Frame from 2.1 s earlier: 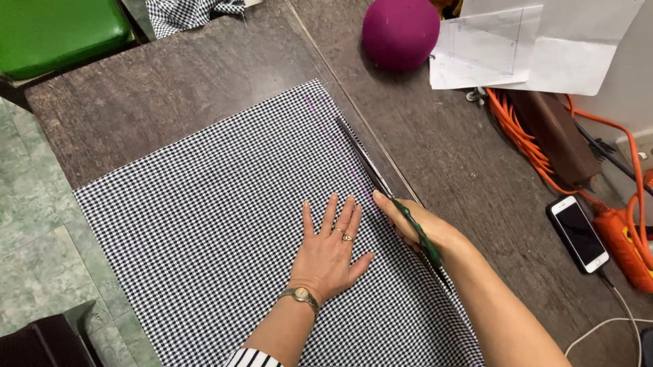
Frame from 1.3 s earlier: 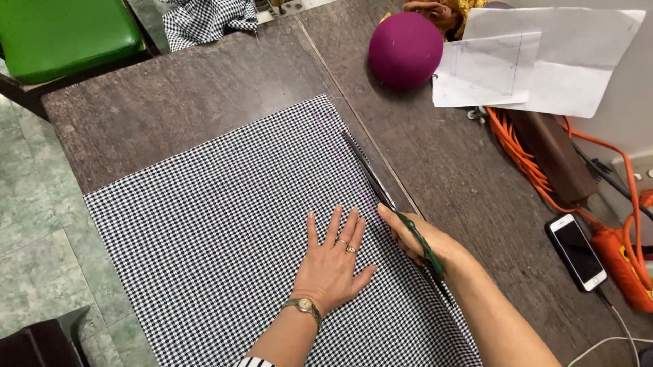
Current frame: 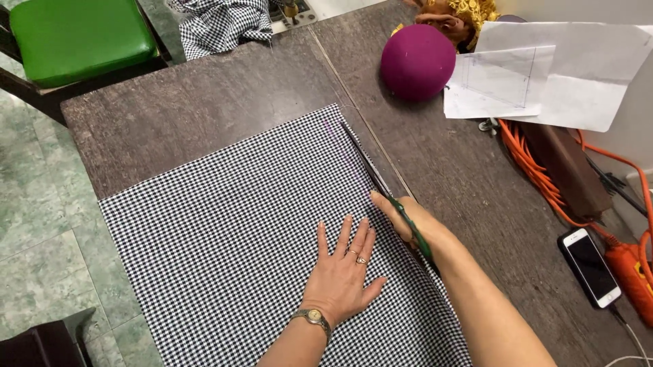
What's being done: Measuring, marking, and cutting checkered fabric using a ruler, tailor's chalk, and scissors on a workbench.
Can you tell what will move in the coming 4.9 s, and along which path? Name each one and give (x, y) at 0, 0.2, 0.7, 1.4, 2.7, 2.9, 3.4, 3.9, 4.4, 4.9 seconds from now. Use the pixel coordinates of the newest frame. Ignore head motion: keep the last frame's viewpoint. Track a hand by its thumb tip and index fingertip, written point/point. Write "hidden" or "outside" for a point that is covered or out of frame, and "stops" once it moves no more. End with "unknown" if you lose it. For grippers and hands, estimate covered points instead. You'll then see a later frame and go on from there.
green-handled tailor's scissors: (386, 192) (387, 188) (372, 170) (484, 223) (519, 249) stops
yellow ruler: hidden hidden hidden hidden outside outside outside (423, 350) (399, 331) (419, 341)
left hand: (389, 278)/(372, 229) (389, 279)/(373, 228) (388, 279)/(371, 231) (381, 288)/(371, 240) (367, 270)/(359, 233) (383, 289)/(369, 233) (374, 271)/(370, 233) (377, 281)/(373, 238) (352, 242)/(335, 223) (343, 218)/(335, 214)
right hand: (369, 192)/(387, 225) (373, 185)/(393, 219) (356, 165)/(382, 195) (475, 249)/(499, 233) outside outside outside outside outside outside

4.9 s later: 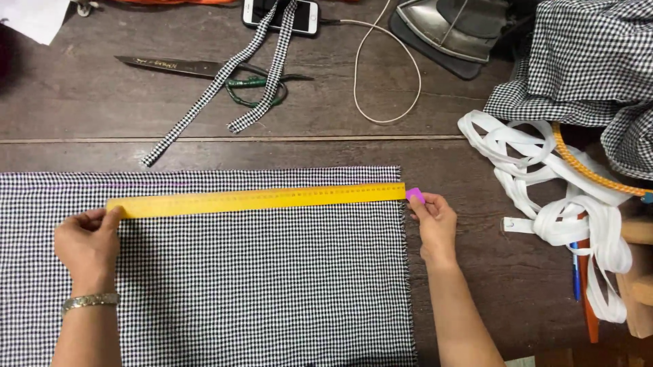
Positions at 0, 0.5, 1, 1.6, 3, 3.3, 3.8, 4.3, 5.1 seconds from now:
yellow ruler: (256, 200) (247, 195) (263, 195) (266, 196) (245, 194) (248, 192) (247, 192) (228, 193) (239, 195)
purple tailor's chalk: (414, 195) (407, 196) (410, 196) (412, 196) (405, 190) (325, 176) (195, 161) (115, 163) (233, 171)
left hand: (116, 208)/(108, 215) (111, 200)/(98, 206) (116, 200)/(102, 203) (115, 201)/(99, 204) (194, 201)/(124, 192) (206, 197)/(134, 191) (207, 198)/(139, 190) (205, 196)/(138, 191) (212, 200)/(133, 192)
right hand: (413, 199)/(416, 198) (405, 198)/(408, 199) (407, 199)/(415, 199) (410, 198)/(418, 198) (402, 193)/(407, 191) (328, 180)/(325, 168) (197, 164)/(193, 152) (115, 169)/(110, 163) (236, 175)/(236, 174)

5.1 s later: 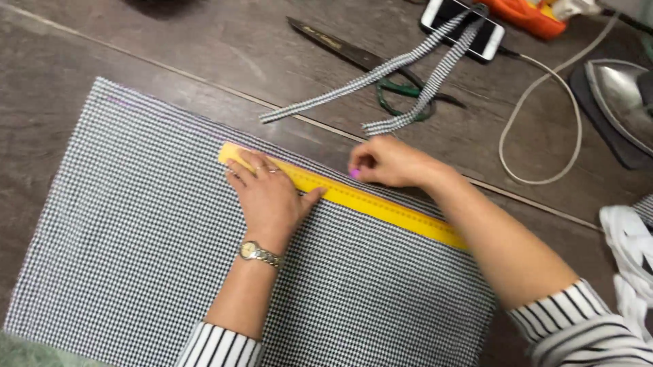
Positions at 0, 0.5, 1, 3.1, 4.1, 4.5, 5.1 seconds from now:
yellow ruler: (352, 200) (359, 202) (353, 199) (258, 160) (252, 162) (242, 160) (239, 155)
purple tailor's chalk: (355, 173) (412, 192) (403, 191) (414, 222) (403, 229) (396, 227) (395, 225)
left hand: (325, 194)/(258, 158) (322, 189)/(310, 168) (440, 263)/(455, 244) (94, 101)/(77, 96) (122, 116)/(91, 98) (122, 117)/(96, 100) (147, 124)/(97, 94)
right hand: (358, 179)/(355, 176) (414, 200)/(412, 193) (405, 199)/(401, 192) (415, 225)/(413, 226) (405, 239)/(408, 238) (400, 233)/(401, 230) (398, 230)/(400, 226)

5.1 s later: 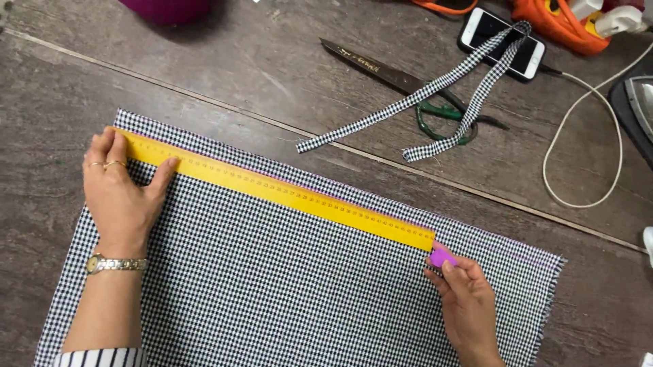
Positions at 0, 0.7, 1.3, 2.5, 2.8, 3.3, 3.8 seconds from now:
yellow ruler: (276, 192) (255, 186) (220, 179) (254, 188) (275, 206) (554, 275) (624, 291)
purple tailor's chalk: (442, 259) (276, 139) (91, 109) (402, 266) (409, 301) outside (642, 365)
narrow checkered fabric strip: (517, 28) (517, 28) (517, 28) (517, 28) (517, 28) (497, 31) (500, 34)
left hand: (173, 160)/(118, 131) (201, 167)/(128, 134) (208, 173)/(133, 139) (259, 199)/(249, 174) (285, 219)/(287, 205) (400, 149)/(374, 105) (430, 221)/(436, 215)
right hand: (446, 265)/(447, 259) (303, 141)/(307, 136) (121, 113)/(118, 107) (397, 265)/(396, 260) (389, 292)/(391, 289) outside (617, 352)/(625, 356)

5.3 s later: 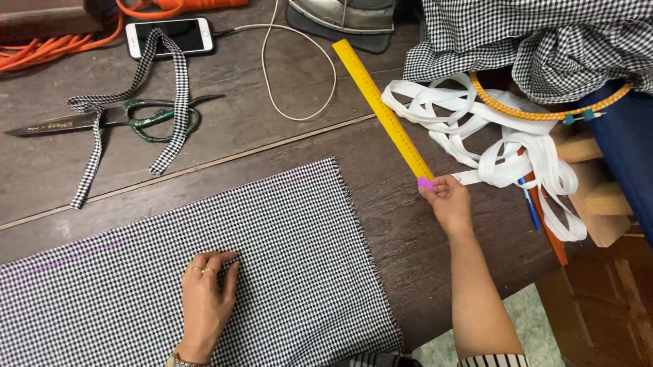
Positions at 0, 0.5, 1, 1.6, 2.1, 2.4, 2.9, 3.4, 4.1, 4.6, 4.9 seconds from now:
yellow ruler: (396, 133) (398, 133) (399, 133) (396, 131) (361, 195) (342, 211) (341, 229) (347, 231) (358, 283) (356, 281) (352, 272)
purple tailor's chalk: (424, 185) (423, 184) (402, 187) stops
left hand: (236, 266)/(233, 252) (236, 262)/(233, 253) (235, 262)/(232, 254) (235, 262)/(233, 256) (276, 227)/(269, 202) (247, 235)/(235, 210) (239, 244)/(229, 217) (242, 239)/(233, 217) (240, 244)/(228, 217) (319, 232)/(320, 204) (326, 225)/(326, 194)
right hand: (419, 187)/(430, 186) (418, 185)/(430, 185) (408, 185)/(414, 182) (419, 168)/(432, 162) (365, 246)/(381, 244) (350, 258)/(367, 246) (339, 256)/(360, 247) (342, 253)/(363, 241) (362, 326)/(379, 301) (361, 323)/(377, 305) (346, 300)/(369, 286)

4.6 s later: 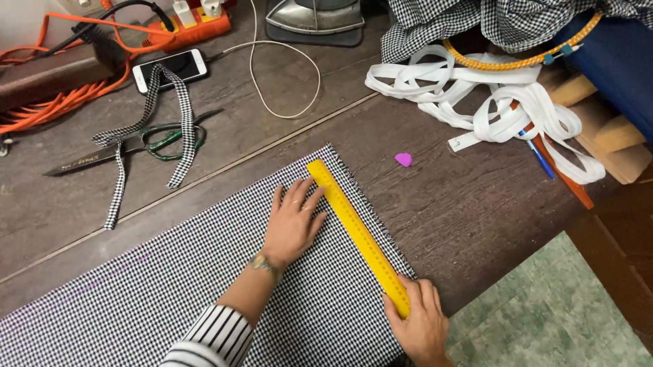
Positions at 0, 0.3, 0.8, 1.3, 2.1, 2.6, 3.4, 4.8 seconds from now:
yellow ruler: (372, 255) (368, 248) (368, 243) (364, 239) (363, 239) (366, 237) (216, 119) (199, 224)
purple tailor's chalk: (403, 159) (403, 159) (403, 159) (403, 159) (403, 159) (403, 159) (404, 162) (351, 152)
left hand: (328, 213)/(324, 187) (334, 206)/(329, 178) (333, 204)/(325, 176) (332, 203)/(325, 178) (331, 203)/(324, 177) (323, 204)/(315, 183) (175, 189)/(176, 194) (224, 212)/(207, 224)
right hand: (387, 297)/(399, 276) (367, 277)/(388, 260) (364, 258)/(381, 247) (365, 261)/(382, 249) (361, 258)/(381, 247) (369, 250)/(379, 245) (411, 164)/(419, 155) (351, 156)/(355, 154)

